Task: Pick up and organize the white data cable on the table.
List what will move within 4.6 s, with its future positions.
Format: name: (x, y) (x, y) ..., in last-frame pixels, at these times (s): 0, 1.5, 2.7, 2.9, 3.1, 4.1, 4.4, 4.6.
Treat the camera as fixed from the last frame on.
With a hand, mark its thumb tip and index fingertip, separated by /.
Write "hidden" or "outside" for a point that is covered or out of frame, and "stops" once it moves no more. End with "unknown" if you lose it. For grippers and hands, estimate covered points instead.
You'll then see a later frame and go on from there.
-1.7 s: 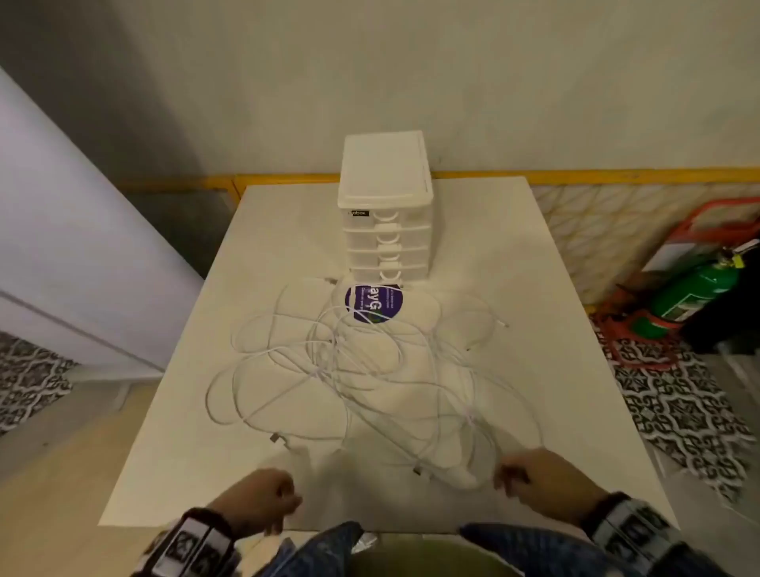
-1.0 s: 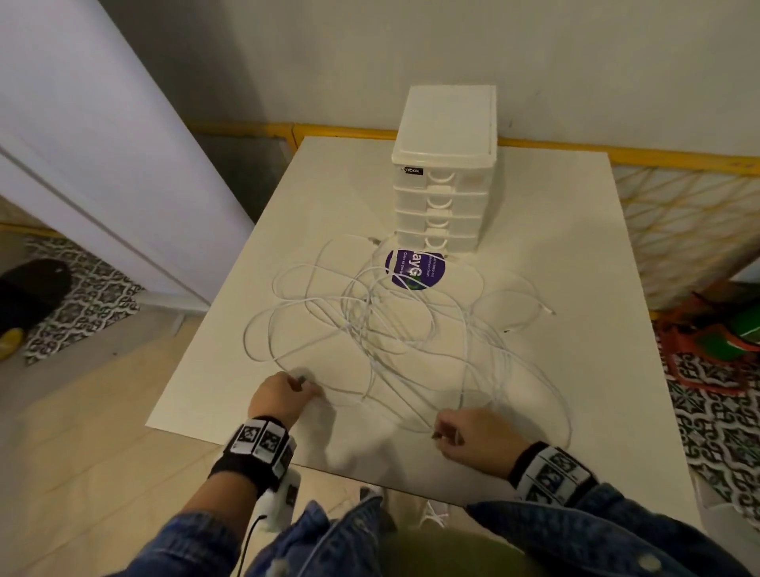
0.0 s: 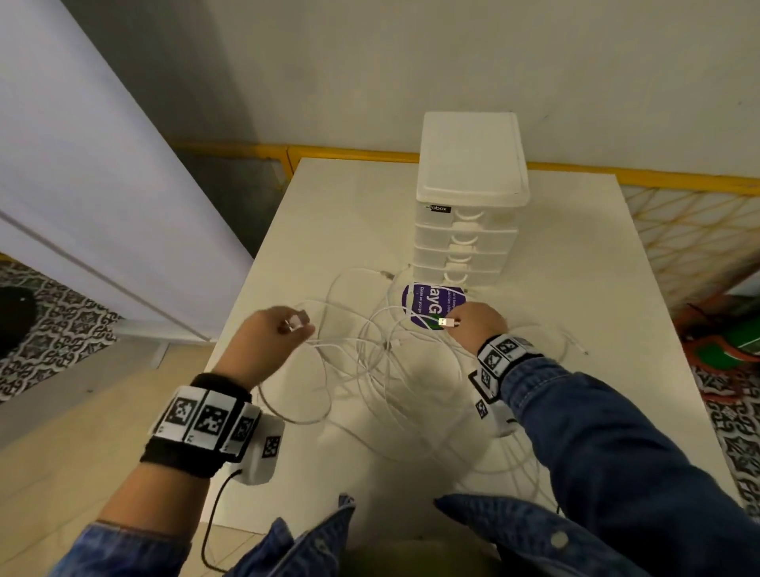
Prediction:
white data cable bundle: (387, 357) (401, 346) (414, 350) (416, 353) (413, 352) (429, 355) (445, 369) (450, 368)
left hand: (310, 323)/(303, 327) (420, 372)/(413, 369) (388, 271)/(395, 264) (392, 282)/(390, 271) (382, 270)/(375, 270) (414, 249)/(423, 267) (426, 278)/(436, 293) (432, 263)/(438, 276)
right hand: (448, 325)/(451, 338) (461, 352)/(467, 361) (485, 271)/(480, 252) (484, 266)/(482, 254) (486, 263)/(474, 267) (434, 406)/(438, 399) (475, 381)/(486, 395) (507, 353)/(496, 331)

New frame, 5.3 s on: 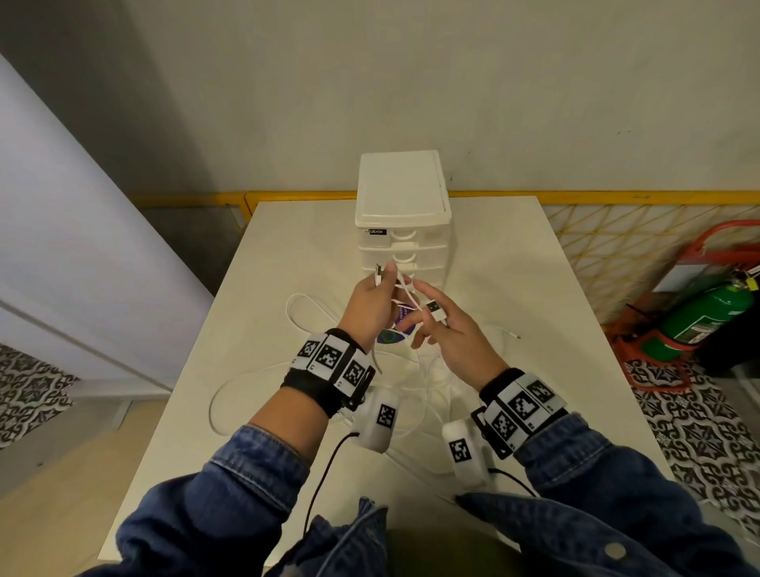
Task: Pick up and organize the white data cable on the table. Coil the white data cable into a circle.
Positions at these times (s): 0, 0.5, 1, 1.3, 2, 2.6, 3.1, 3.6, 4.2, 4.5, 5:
white data cable bundle: (404, 351) (405, 340) (406, 344) (409, 348) (410, 349) (406, 349) (384, 361) (402, 360) (415, 331) (417, 335) (431, 350)
left hand: (391, 260)/(408, 284) (394, 243)/(410, 256) (391, 234)/(406, 253) (406, 245)/(413, 261) (390, 238)/(409, 248) (373, 237)/(396, 241) (353, 272)/(344, 250) (397, 276)/(395, 306) (386, 240)/(398, 258) (399, 243)/(413, 263) (415, 271)/(426, 287)
right hand: (419, 310)/(413, 280) (405, 253)/(401, 245) (408, 272)/(392, 270) (405, 272)/(401, 290) (388, 291)/(370, 304) (388, 320)/(382, 321) (403, 307)/(395, 312) (409, 284)/(405, 286) (435, 290)/(436, 296) (415, 315)/(417, 319) (456, 285)/(465, 260)

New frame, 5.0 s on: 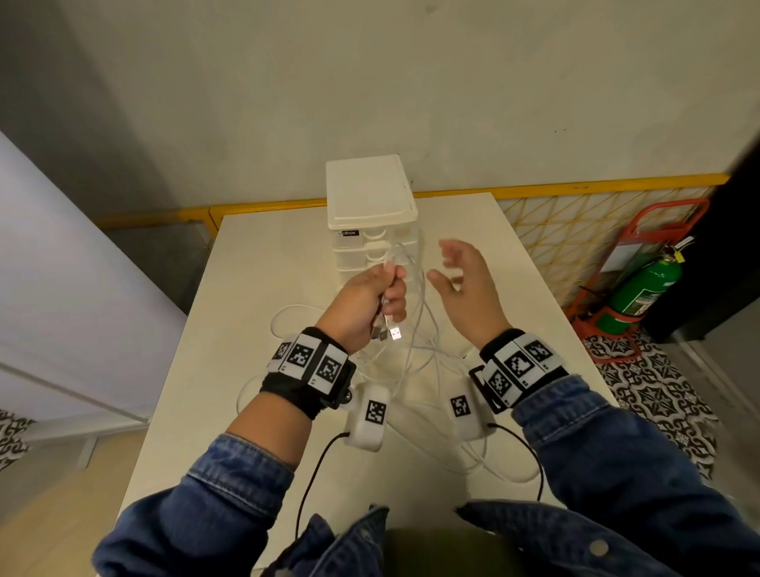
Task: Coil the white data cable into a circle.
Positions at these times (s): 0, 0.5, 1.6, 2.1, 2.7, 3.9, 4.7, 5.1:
white data cable bundle: (413, 333) (400, 330) (377, 329) (386, 330) (381, 301) (382, 309) (385, 307) (383, 269)
left hand: (392, 263)/(403, 276) (384, 219)/(397, 242) (277, 192)/(291, 198) (388, 254)/(380, 270) (315, 217)/(318, 235) (369, 268)/(361, 297) (384, 250)/(372, 281) (358, 214)/(365, 239)
right hand: (430, 273)/(435, 250) (399, 292)/(395, 304) (386, 308)/(388, 328) (372, 272)/(357, 238) (422, 249)/(405, 256) (377, 275)/(373, 280) (383, 266)/(373, 263) (389, 262)/(380, 249)

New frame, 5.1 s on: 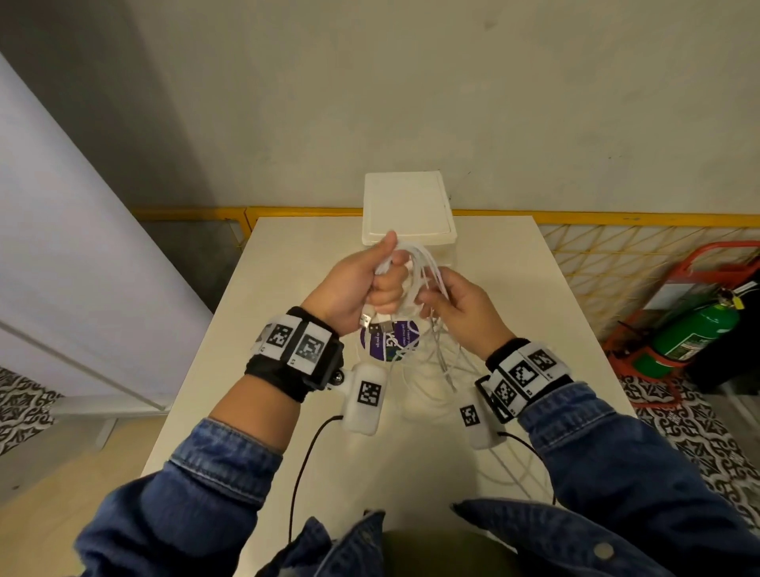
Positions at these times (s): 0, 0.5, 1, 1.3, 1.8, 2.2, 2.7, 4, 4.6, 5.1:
white data cable bundle: (418, 297) (401, 252) (339, 242) (408, 273) (381, 238) (358, 256) (421, 309) (415, 286) (368, 261) (408, 313)
left hand: (397, 237)/(403, 266) (336, 190)/(346, 221) (286, 180)/(302, 207) (401, 212)/(399, 248) (330, 171)/(350, 190) (316, 182)/(342, 195) (425, 284)/(416, 324) (410, 251)/(404, 290) (308, 193)/(340, 210) (416, 277)/(411, 322)
right hand: (424, 289)/(416, 275) (452, 303)/(455, 284) (493, 313)/(484, 323) (458, 266)/(466, 233) (416, 305)/(410, 323) (391, 355)/(390, 351) (432, 301)/(432, 299) (434, 273)/(422, 275) (422, 331)/(417, 332) (423, 300)/(418, 295)

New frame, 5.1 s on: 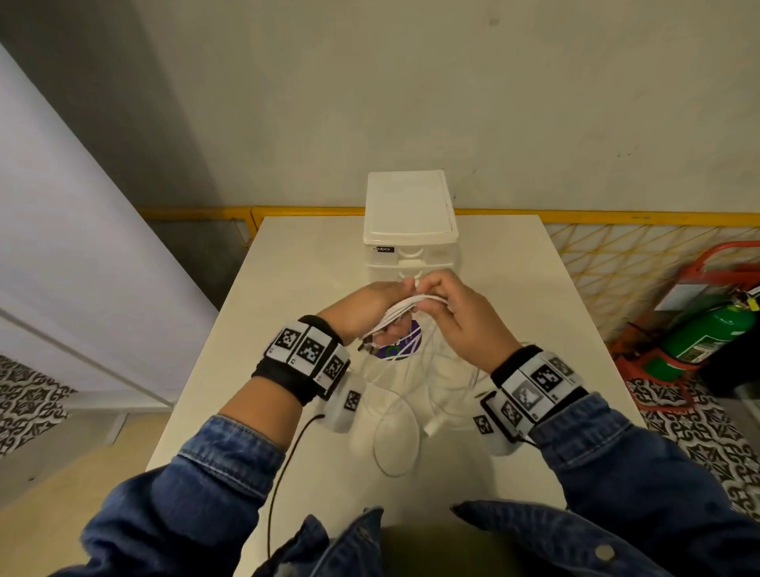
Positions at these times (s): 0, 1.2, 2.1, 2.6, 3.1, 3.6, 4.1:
white data cable bundle: (406, 312) (414, 309) (378, 250) (415, 291) (372, 250) (391, 266) (410, 315)
left hand: (414, 276)/(408, 321) (424, 256)/(419, 292) (352, 191)/(374, 214) (426, 235)/(427, 268) (331, 194)/(355, 211) (418, 260)/(403, 280) (444, 315)/(426, 325)
right hand: (421, 299)/(416, 293) (459, 287)/(449, 299) (441, 310)/(429, 318) (434, 283)/(441, 250) (416, 315)/(407, 315) (410, 308)/(415, 298) (443, 291)/(453, 275)

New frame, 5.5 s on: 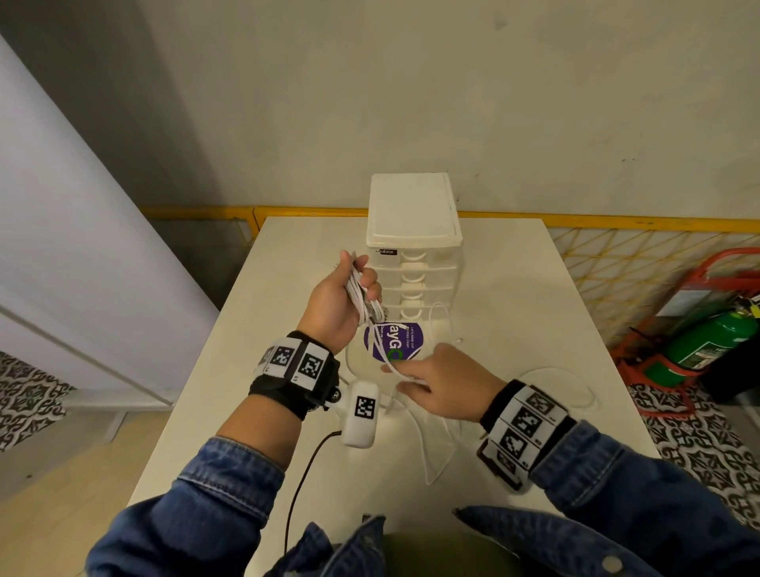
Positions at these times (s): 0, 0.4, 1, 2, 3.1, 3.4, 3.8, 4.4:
white data cable bundle: (368, 303) (401, 334) (385, 314) (356, 310) (360, 262) (385, 281) (407, 322) (423, 328)
left hand: (343, 252)/(368, 263) (420, 303)/(426, 325) (409, 306)/(402, 307) (379, 281)/(363, 302) (323, 212)/(354, 235) (405, 266)/(397, 301) (446, 304)/(432, 340) (437, 292)/(440, 318)
right hand: (398, 386)/(386, 370) (406, 340)/(420, 322) (449, 335)/(446, 303) (466, 297)/(470, 269) (427, 353)/(414, 356) (418, 338)/(403, 329) (439, 301)/(436, 298) (438, 306)/(425, 302)

